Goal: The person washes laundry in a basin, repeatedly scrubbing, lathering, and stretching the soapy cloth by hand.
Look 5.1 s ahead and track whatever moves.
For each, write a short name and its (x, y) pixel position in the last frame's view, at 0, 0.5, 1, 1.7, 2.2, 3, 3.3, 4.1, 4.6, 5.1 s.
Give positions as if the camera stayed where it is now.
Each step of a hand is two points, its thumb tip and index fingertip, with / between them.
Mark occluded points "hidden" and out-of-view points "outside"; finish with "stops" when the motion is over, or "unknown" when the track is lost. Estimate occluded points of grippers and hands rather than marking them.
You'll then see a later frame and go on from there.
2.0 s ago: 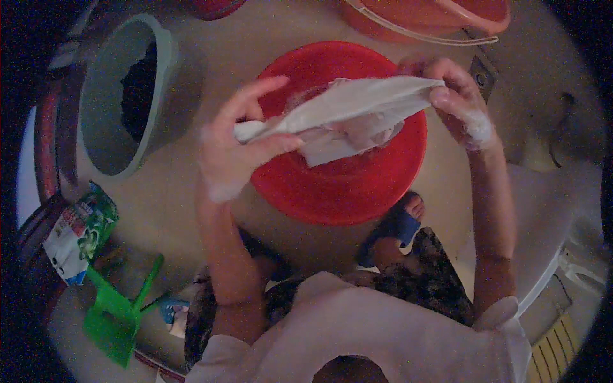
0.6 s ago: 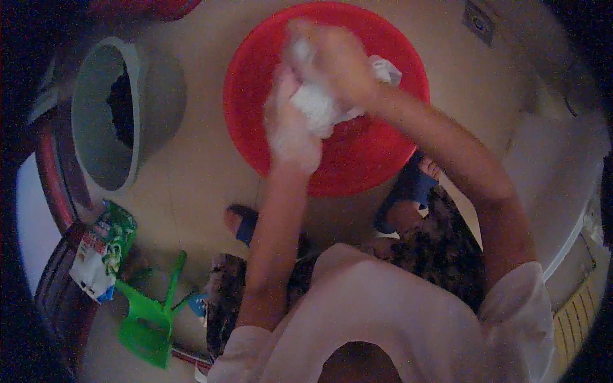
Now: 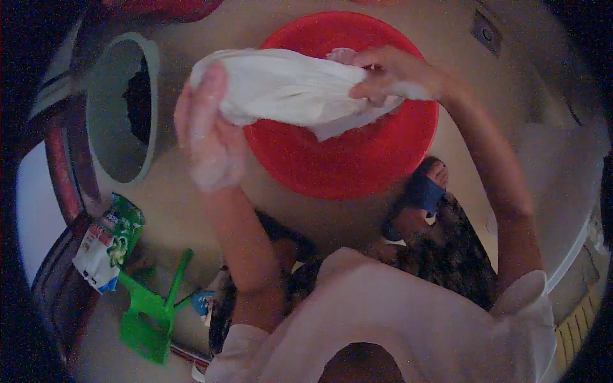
wet white garment: (297, 91) (323, 82) (336, 77) (347, 87) (333, 86) (338, 85) (360, 81) (333, 112) (343, 90) (324, 112)
left hand: (215, 74)/(222, 60) (237, 74)/(229, 60) (303, 73)/(316, 64) (313, 76)/(327, 75) (300, 82)/(301, 79) (244, 93)/(236, 68) (277, 94)/(271, 76) (320, 95)/(324, 83) (304, 96)/(314, 91) (302, 115)/(307, 104)
right hand: (358, 93)/(357, 83) (396, 44)/(381, 22) (356, 55)/(351, 32) (299, 97)/(304, 93) (323, 60)/(326, 56) (409, 58)/(386, 56) (422, 48)/(403, 27) (295, 100)/(294, 90) (295, 118)/(288, 106) (298, 36)/(305, 17)

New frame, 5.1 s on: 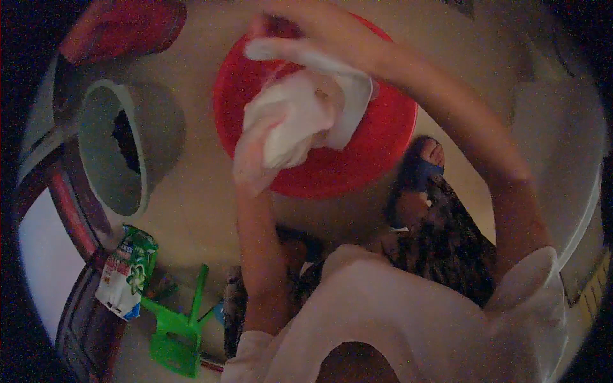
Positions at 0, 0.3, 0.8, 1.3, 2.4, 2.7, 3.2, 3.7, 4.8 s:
wet white garment: (305, 113) (250, 122) (326, 61) (309, 96) (291, 88) (268, 115) (248, 172) (270, 118) (304, 114)
left hand: (283, 121)/(288, 108) (178, 204)/(162, 184) (292, 97)/(309, 75) (290, 101)/(286, 84) (300, 121)/(297, 96) (288, 158)/(268, 123) (195, 183)/(199, 164) (279, 115)/(274, 98) (320, 135)/(302, 117)
right hand: (255, 45)/(259, 23) (314, 145)/(296, 116) (297, 118)/(290, 99) (315, 68)/(299, 46) (311, 133)/(297, 108) (285, 161)/(272, 127) (270, 118)/(282, 98) (270, 159)/(260, 136) (328, 111)/(312, 93)

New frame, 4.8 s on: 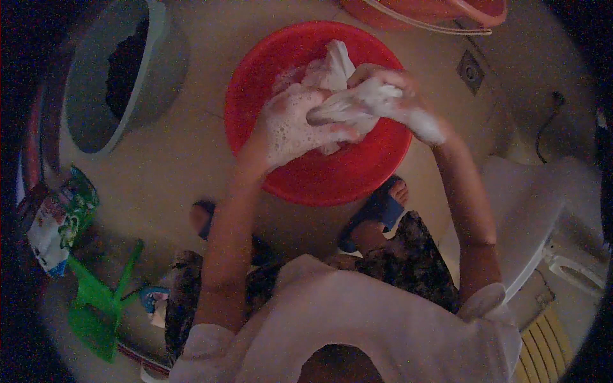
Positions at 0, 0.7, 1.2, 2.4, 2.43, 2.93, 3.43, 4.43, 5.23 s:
wet white garment: (340, 101) (341, 87) (332, 81) (315, 77) (314, 78) (329, 80) (335, 82) (311, 60) (299, 87)
left hand: (349, 128)/(333, 104) (350, 117)/(343, 84) (293, 65)/(310, 66) (352, 139)/(355, 102) (355, 147)/(358, 110) (334, 111)/(338, 86) (336, 99)/(317, 63) (325, 81)/(311, 59) (270, 60)/(282, 71)
right hand: (369, 108)/(356, 86) (319, 93)/(319, 78) (354, 19)/(351, 18) (368, 118)/(382, 101) (370, 123)/(386, 105) (317, 83)/(315, 64) (309, 81)/(312, 74) (292, 95)/(287, 80) (341, 20)/(345, 10)

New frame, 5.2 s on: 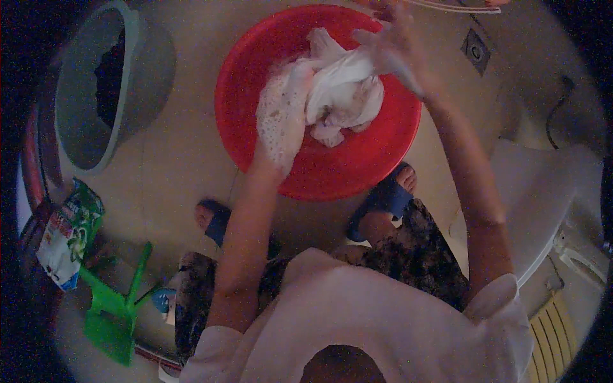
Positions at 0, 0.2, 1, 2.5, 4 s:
wet white garment: (340, 91) (337, 90) (325, 189) (314, 99) (309, 136)
left hand: (314, 66)/(321, 74) (297, 62)/(297, 69) (247, 159)/(247, 150) (324, 123)/(325, 90) (284, 109)/(303, 103)
right hand: (375, 23)/(376, 11) (351, 62)/(352, 35) unknown

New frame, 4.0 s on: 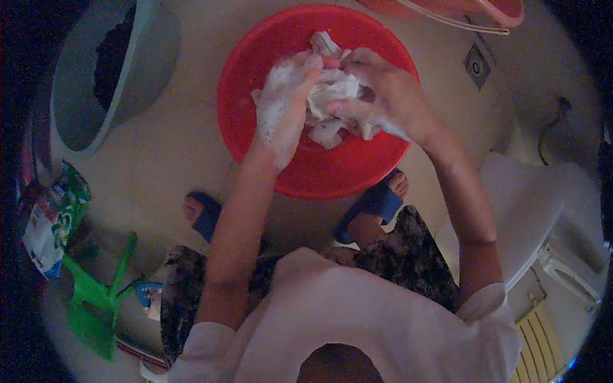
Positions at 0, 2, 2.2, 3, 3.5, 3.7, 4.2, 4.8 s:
wet white garment: (330, 94) (357, 53) (341, 52) (335, 66) (345, 54) (334, 54) (335, 75) (348, 52)
left hand: (317, 61)/(329, 63) (299, 42)/(308, 39) (309, 43)/(342, 39) (333, 75)/(327, 59) (359, 78)/(332, 54) (341, 93)/(328, 60) (295, 34)/(321, 49) (306, 36)/(317, 26)
right hand: (344, 94)/(345, 78) (453, 10)/(424, 1) (330, 45)/(347, 36) (403, 66)/(384, 60) (331, 36)/(325, 33) (284, 80)/(280, 69) (345, 47)/(342, 34) (430, 17)/(407, 8)

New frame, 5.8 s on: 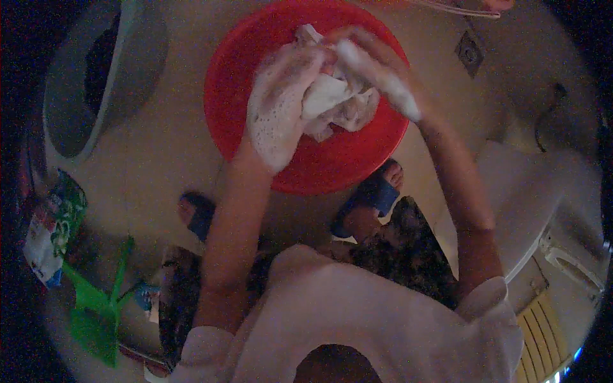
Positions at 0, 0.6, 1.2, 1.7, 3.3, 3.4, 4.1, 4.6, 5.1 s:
wet white garment: (330, 94) (372, 72) (332, 71) (347, 77) (363, 39) (352, 39) (360, 25) (369, 26) (357, 23)
left hand: (317, 62)/(326, 53) (286, 90)/(286, 58) (258, 52)/(264, 24) (270, 61)/(289, 42) (309, 48)/(311, 35) (297, 38)/(303, 29) (325, 9)/(341, 4) (353, 42)/(343, 28) (367, 31)/(350, 19)
right hand: (344, 49)/(337, 38) (531, 67)/(479, 17) (430, 80)/(433, 20) (426, 69)/(412, 39) (414, 19)/outside (410, 21)/outside (345, 9)/outside (341, 36)/(329, 15) (337, 33)/(339, 33)

